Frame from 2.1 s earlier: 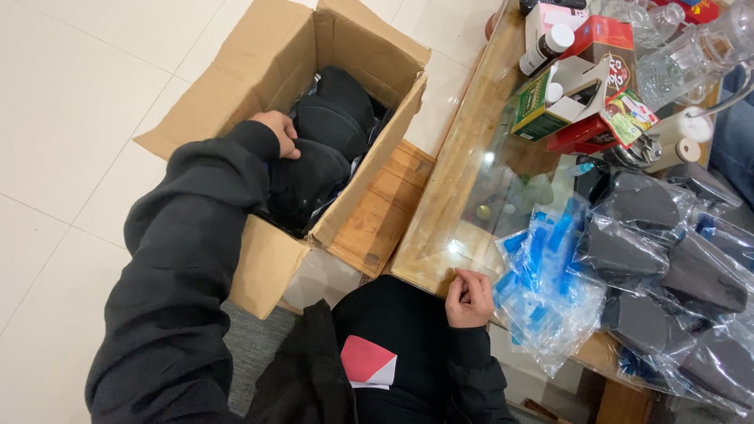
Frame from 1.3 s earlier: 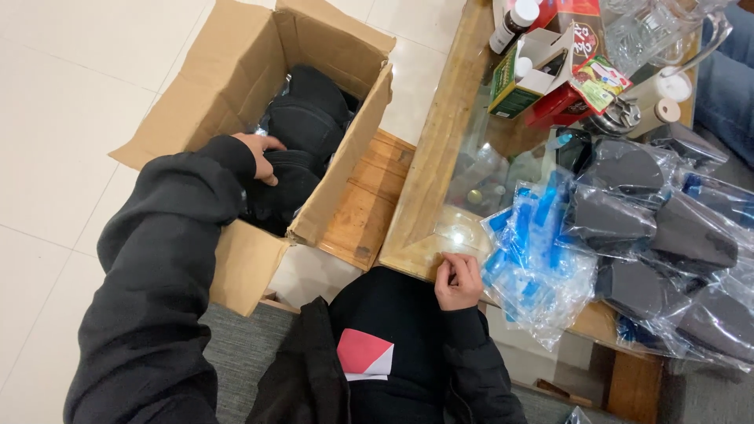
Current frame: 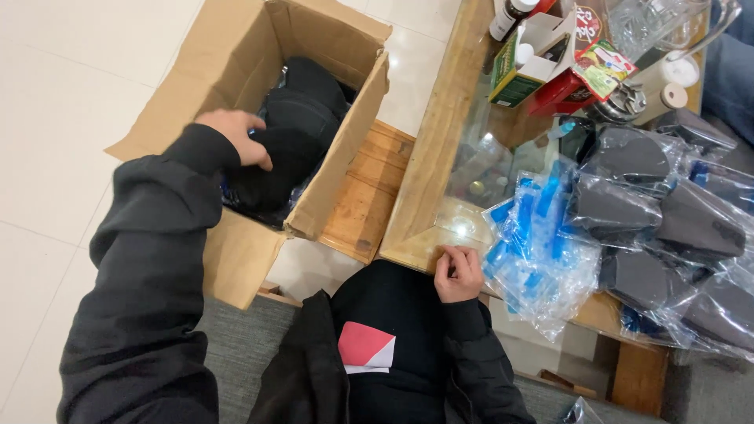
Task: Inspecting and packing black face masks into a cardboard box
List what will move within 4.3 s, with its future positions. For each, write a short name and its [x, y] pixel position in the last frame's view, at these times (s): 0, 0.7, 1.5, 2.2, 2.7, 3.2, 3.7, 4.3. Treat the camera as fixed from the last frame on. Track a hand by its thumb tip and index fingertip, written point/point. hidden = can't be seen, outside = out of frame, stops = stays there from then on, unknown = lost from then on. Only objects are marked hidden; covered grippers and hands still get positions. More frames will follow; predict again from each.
stack of black face masks: [269, 167] [450, 274] [450, 266] [436, 249] [427, 240] [424, 240] [401, 243] [393, 238]
black face mask: hidden hidden hidden hidden hidden [459, 240] [482, 241] [455, 242]
left hand: [269, 163]/[260, 136] [445, 278]/[470, 251] [443, 267]/[462, 257] [449, 249]/[447, 243] [442, 237]/[431, 234] [441, 242]/[428, 237] [417, 248]/[408, 237] [407, 247]/[400, 236]
right hand: [451, 250]/[444, 248] [452, 278]/[467, 253] [447, 275]/[470, 257] [456, 257]/[459, 244] [454, 255]/[475, 242] [450, 256]/[454, 259] [495, 257]/[494, 256] [464, 253]/[485, 242]

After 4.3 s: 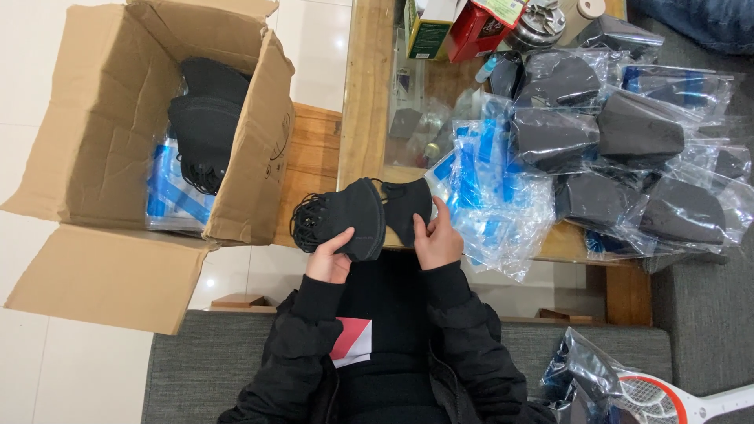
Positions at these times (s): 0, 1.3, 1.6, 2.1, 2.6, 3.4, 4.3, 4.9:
black face mask: hidden hidden hidden [378, 210] [408, 200] [406, 210] [407, 210] [411, 205]
left hand: [355, 225]/[350, 216] [372, 221]/[358, 221] [371, 224]/[356, 220] [373, 226]/[356, 214] [344, 228]/[339, 224] [361, 222]/[350, 222] stops
right hand: [419, 217]/[436, 201] [390, 224]/[396, 211] [384, 226]/[394, 218] [397, 223]/[396, 221] [427, 212]/[430, 210] [421, 221]/[425, 207] [424, 221]/[425, 206] [376, 222]/[391, 197]

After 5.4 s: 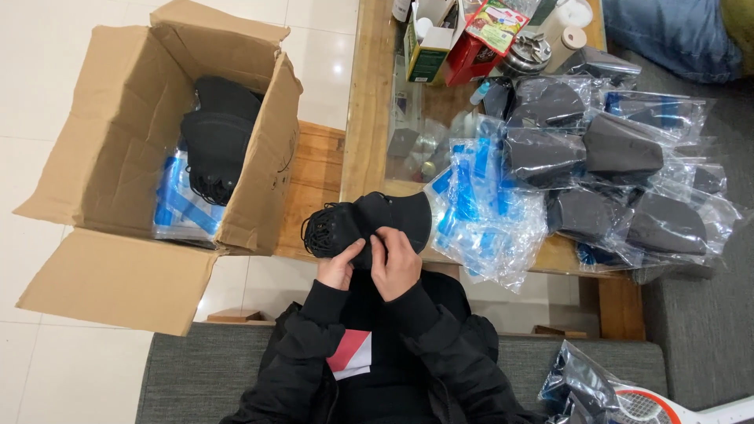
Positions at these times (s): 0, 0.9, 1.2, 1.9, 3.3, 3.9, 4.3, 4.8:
stack of black face masks: [342, 233] [324, 234] [338, 232] [350, 230] [350, 230] [344, 231] stops
black face mask: [368, 221] [405, 216] [406, 219] [406, 215] [412, 211] [412, 211] [412, 211] hidden
black face mask: hidden hidden hidden hidden hidden [371, 221] [368, 226] [403, 212]
left hand: [368, 240]/[356, 233] [334, 240]/[329, 229] [352, 245]/[338, 230] [366, 238]/[354, 229] [371, 241]/[357, 235] [370, 246]/[355, 229] [373, 247]/[357, 229] [361, 245]/[345, 231]
right hand: [375, 237]/[376, 234] [425, 222]/[430, 218] [421, 226]/[436, 211] [419, 222]/[420, 211] [386, 236]/[390, 221] [385, 239]/[386, 235] [390, 242]/[393, 236] [420, 229]/[423, 225]

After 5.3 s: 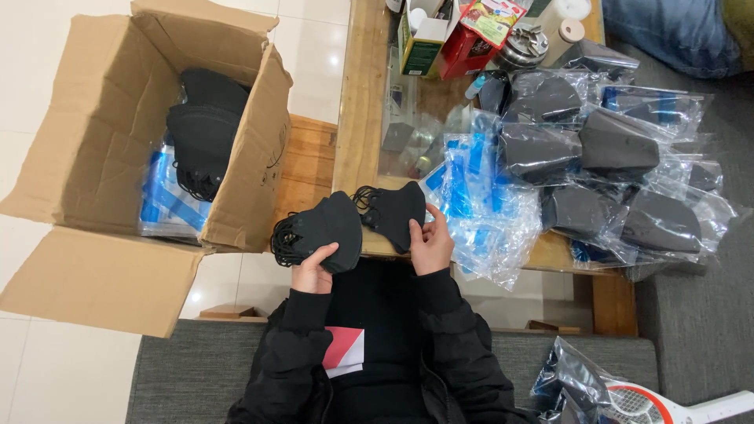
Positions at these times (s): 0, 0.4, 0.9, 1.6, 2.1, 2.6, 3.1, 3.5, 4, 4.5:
stack of black face masks: [319, 233] [329, 223] [330, 223] [331, 223] [336, 225] [336, 225] [335, 224] [330, 226] [326, 228] [317, 230]
black face mask: hidden hidden hidden hidden hidden hidden hidden [358, 216] [382, 206] [394, 212]
left hand: [336, 239]/[325, 231] [345, 231]/[338, 223] [342, 229]/[339, 225] [341, 225]/[343, 218] [352, 231]/[341, 225] [350, 233]/[342, 229] [350, 232]/[342, 228] [351, 233]/[342, 230] [347, 237]/[338, 230] [333, 236]/[326, 229]
right hand: [417, 223]/[430, 209] [414, 222]/[420, 204] [413, 222]/[414, 210] [411, 222]/[413, 206] [372, 229]/[382, 209] [371, 229]/[380, 215] [365, 240]/[380, 225] [360, 240]/[370, 238] [400, 228]/[402, 223] [410, 229]/[430, 216]

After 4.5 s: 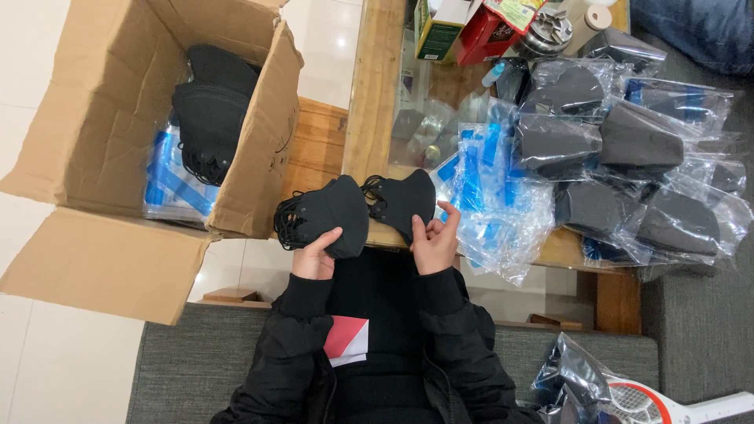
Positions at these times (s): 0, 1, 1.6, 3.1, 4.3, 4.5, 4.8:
stack of black face masks: [325, 218] [346, 207] stops
left hand: [341, 225]/[333, 217] [367, 216]/[349, 208] [367, 219]/[347, 207] [355, 213]/[336, 201] [363, 214]/[344, 201] stops
right hand: [420, 220]/[441, 207] [418, 211]/[425, 197] [382, 218]/[389, 199] [428, 210]/[433, 201] [390, 212]/[395, 197] [387, 216]/[392, 198] [373, 218]/[381, 210]

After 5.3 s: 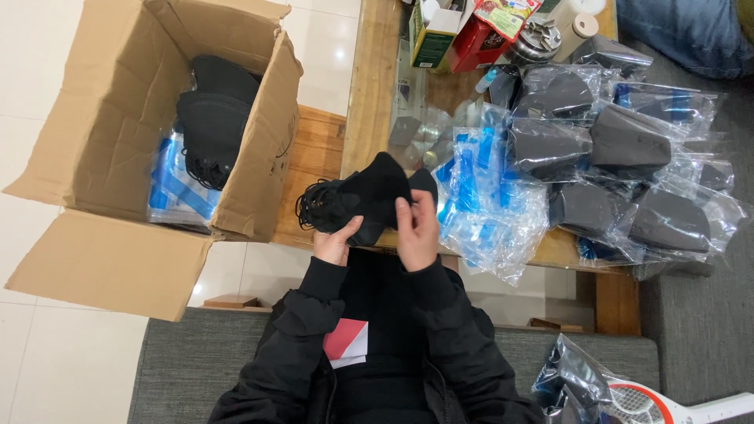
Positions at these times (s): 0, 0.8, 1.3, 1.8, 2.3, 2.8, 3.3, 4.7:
stack of black face masks: [339, 212] [319, 207] [336, 201] [339, 202] [342, 206] [340, 206] [340, 207] [325, 211]
black face mask: [377, 191] [412, 194] [415, 195] [413, 203] [410, 213] stops
left hand: [363, 216]/[345, 200] [335, 214]/[320, 205] [352, 209]/[336, 195] [355, 211]/[337, 197] [359, 214]/[337, 200] [359, 215]/[339, 200] [359, 215]/[340, 200] [340, 220]/[327, 208]
right hand: [403, 200]/[403, 197] [428, 207]/[435, 200] [423, 207]/[427, 193] [425, 208]/[430, 194] [429, 208]/[430, 194] [387, 214]/[391, 196] [376, 222]/[387, 203] [430, 197]/[434, 196]

